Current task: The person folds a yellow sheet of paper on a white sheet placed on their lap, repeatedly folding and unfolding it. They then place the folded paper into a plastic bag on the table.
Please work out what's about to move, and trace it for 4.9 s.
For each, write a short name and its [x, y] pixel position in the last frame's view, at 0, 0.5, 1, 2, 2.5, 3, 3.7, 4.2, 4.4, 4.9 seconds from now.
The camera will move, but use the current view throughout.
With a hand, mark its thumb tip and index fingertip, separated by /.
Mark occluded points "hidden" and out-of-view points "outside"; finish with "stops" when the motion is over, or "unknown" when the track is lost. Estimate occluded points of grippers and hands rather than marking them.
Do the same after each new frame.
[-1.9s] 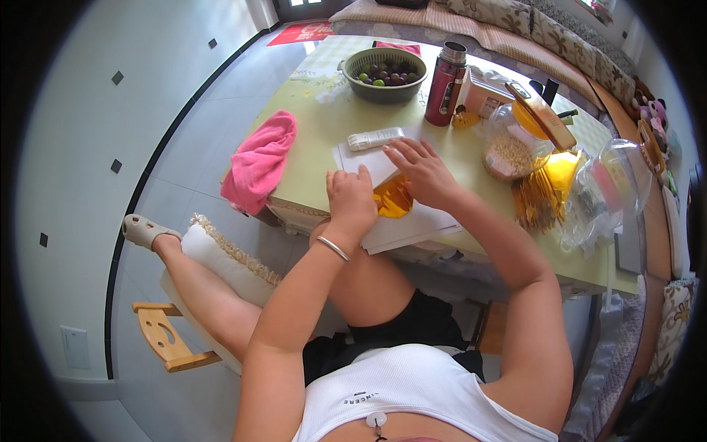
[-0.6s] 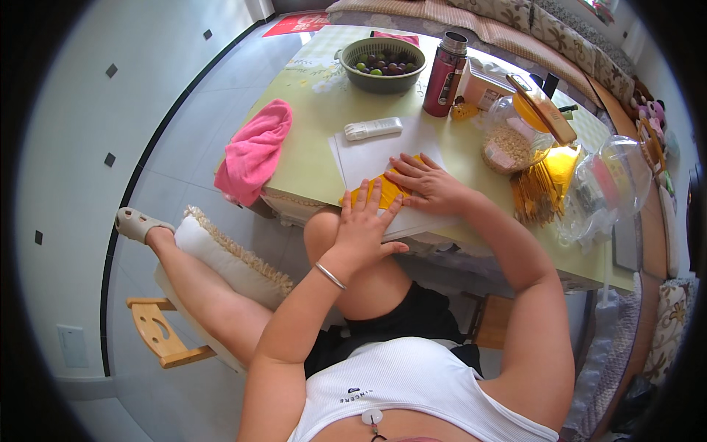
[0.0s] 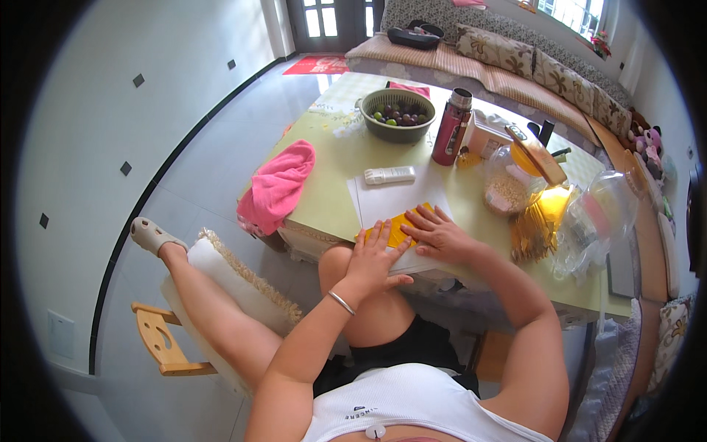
gold foil paper sheet: [398, 228] [400, 233] [393, 239] [296, 279] [292, 285] [293, 285] [295, 287] [300, 287] [303, 284] [362, 245]
left hand: [411, 280]/[409, 238] [378, 254]/[380, 234] [367, 250]/[368, 242] [266, 299]/[264, 294] [268, 304]/[265, 298] [272, 303]/[269, 300] [272, 305]/[269, 301] [280, 303]/[275, 300] [284, 303]/[280, 298] [336, 280]/[334, 274]
right hand: [416, 250]/[403, 226] [425, 256]/[413, 224] [416, 237]/[412, 217] [329, 273]/[324, 267] [325, 279]/[323, 278] [324, 278]/[323, 279] [324, 281]/[324, 283] [329, 279]/[327, 280] [333, 274]/[329, 273] [359, 271]/[357, 258]

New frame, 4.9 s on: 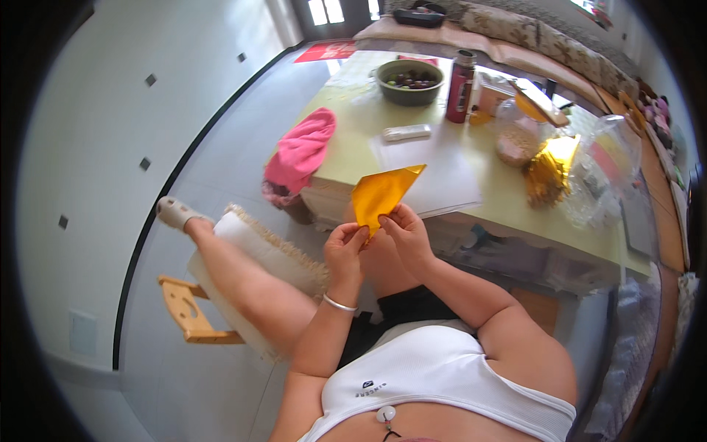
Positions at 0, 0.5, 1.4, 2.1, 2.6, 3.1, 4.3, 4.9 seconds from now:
gold foil paper sheet: [382, 193] [554, 167] [553, 150] hidden hidden hidden hidden hidden
gold foil paper sheet: [433, 169] [433, 169] [433, 169] [421, 175] [422, 167] [421, 175] [413, 167] [413, 166]
left hand: [360, 229]/[358, 224] [327, 234]/[328, 230] [343, 226]/[344, 223] [405, 214]/[406, 204] [401, 195]/[399, 199] [397, 168]/[393, 173] [384, 176]/[377, 160] [382, 176]/[380, 168]
right hand: [382, 217]/[379, 206] [556, 189]/[568, 172] [557, 156]/[559, 158] [455, 193]/[456, 190] [458, 202]/[450, 180] [448, 172]/[447, 173] [445, 162]/[442, 153] [445, 163]/[443, 158]

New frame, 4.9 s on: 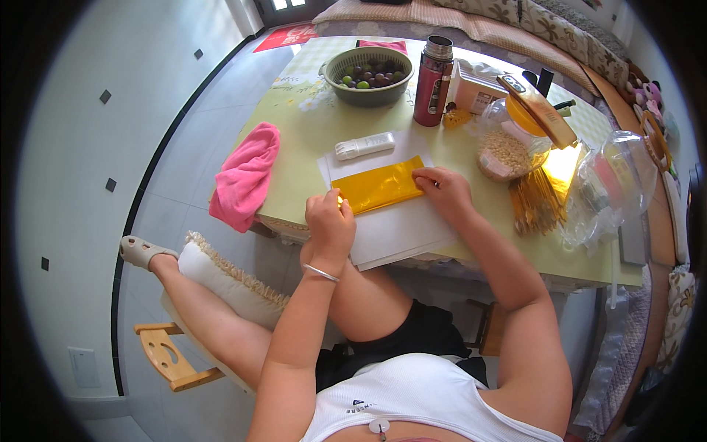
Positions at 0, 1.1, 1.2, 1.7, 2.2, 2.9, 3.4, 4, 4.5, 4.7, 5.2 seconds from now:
gold foil paper sheet: [379, 185] [377, 180] [379, 182] [379, 186] [378, 186] [378, 187] [380, 196] stops
left hand: [342, 202]/[339, 192] [386, 242]/[389, 200] [383, 244]/[383, 199] [339, 200]/[333, 174] [335, 190]/[330, 176] [334, 192]/[336, 194] [338, 206]/[331, 211] [340, 210]/[337, 198] [356, 210]/[380, 200] [336, 217]/[357, 202] [418, 246]/[396, 190]
right hand: [419, 180]/[417, 173] [399, 210]/[396, 185] [394, 232]/[390, 192] [421, 180]/[418, 163] [418, 177]/[422, 154] [417, 167]/[416, 169] [423, 182]/[425, 188] [424, 191]/[429, 190] [386, 234]/[385, 195] [392, 241]/[394, 195] [398, 242]/[397, 195]

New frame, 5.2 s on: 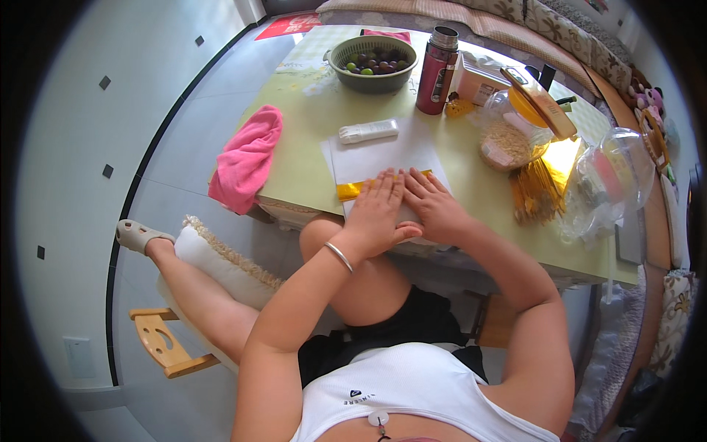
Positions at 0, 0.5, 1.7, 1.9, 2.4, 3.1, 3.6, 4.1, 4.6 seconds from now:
gold foil paper sheet: [381, 186] [381, 186] [376, 186] [374, 185] [363, 181] stops
left hand: [419, 231]/[399, 175] [383, 232]/[345, 188] [351, 195]/[351, 192] [347, 193]/[348, 190] [342, 185]/[346, 177] [332, 188]/[330, 187] [334, 193]/[329, 183] [335, 194]/[334, 183] [342, 197]/[336, 187]
right hand: [398, 227]/[398, 180] [415, 206]/[417, 172] [400, 196]/[397, 188] [398, 199]/[397, 190] [389, 191]/[389, 184] [394, 186]/[393, 184] stops

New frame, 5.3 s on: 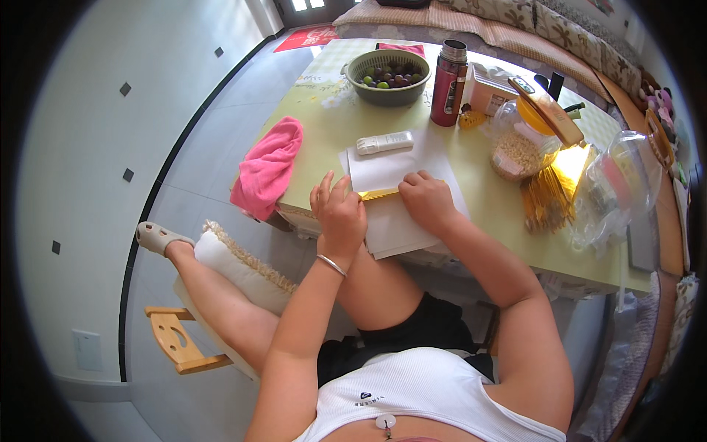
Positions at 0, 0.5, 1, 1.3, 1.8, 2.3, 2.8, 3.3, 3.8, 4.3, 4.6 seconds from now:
gold foil paper sheet: [380, 192] [384, 195] [403, 143] [408, 170] [409, 194] [401, 207] [402, 197] [403, 189] stops
left hand: [357, 201]/[357, 197] [369, 197]/[370, 191] [372, 165]/[375, 162] [365, 180]/[374, 174] [391, 215]/[401, 199] [380, 235]/[383, 229] [373, 200]/[367, 198] [420, 236]/[405, 192] [419, 235]/[405, 189] [419, 241]/[413, 195] [417, 245]/[403, 190]
right hand: [407, 195]/[407, 194] [408, 198]/[404, 195] [427, 166]/[450, 132] [430, 178]/[431, 141] [433, 224]/[428, 209] [426, 237]/[426, 233] [428, 187]/[431, 186] [424, 183]/[432, 180] [425, 180]/[434, 179] [416, 198]/[418, 168] [408, 235]/[416, 185]

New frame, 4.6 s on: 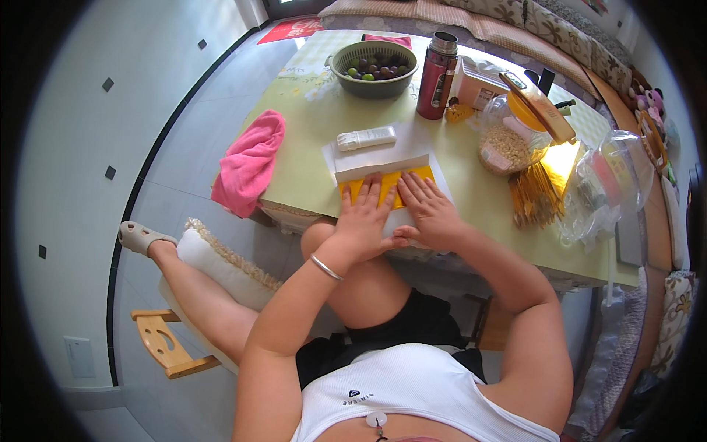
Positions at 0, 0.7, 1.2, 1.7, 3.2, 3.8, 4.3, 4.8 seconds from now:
left hand: [404, 240]/[389, 184] [407, 250]/[394, 199] [379, 208]/[377, 188] [391, 192]/[383, 197] [372, 197]/[367, 195] [351, 223]/[360, 212] [358, 208]/[358, 194] [358, 195]/[351, 176]
right hand: [394, 230]/[403, 179] [409, 221]/[422, 180] [414, 205]/[415, 199] [408, 182]/[414, 173] [390, 238]/[384, 192] [419, 222]/[407, 210] [384, 215]/[392, 212] [385, 212]/[395, 213]

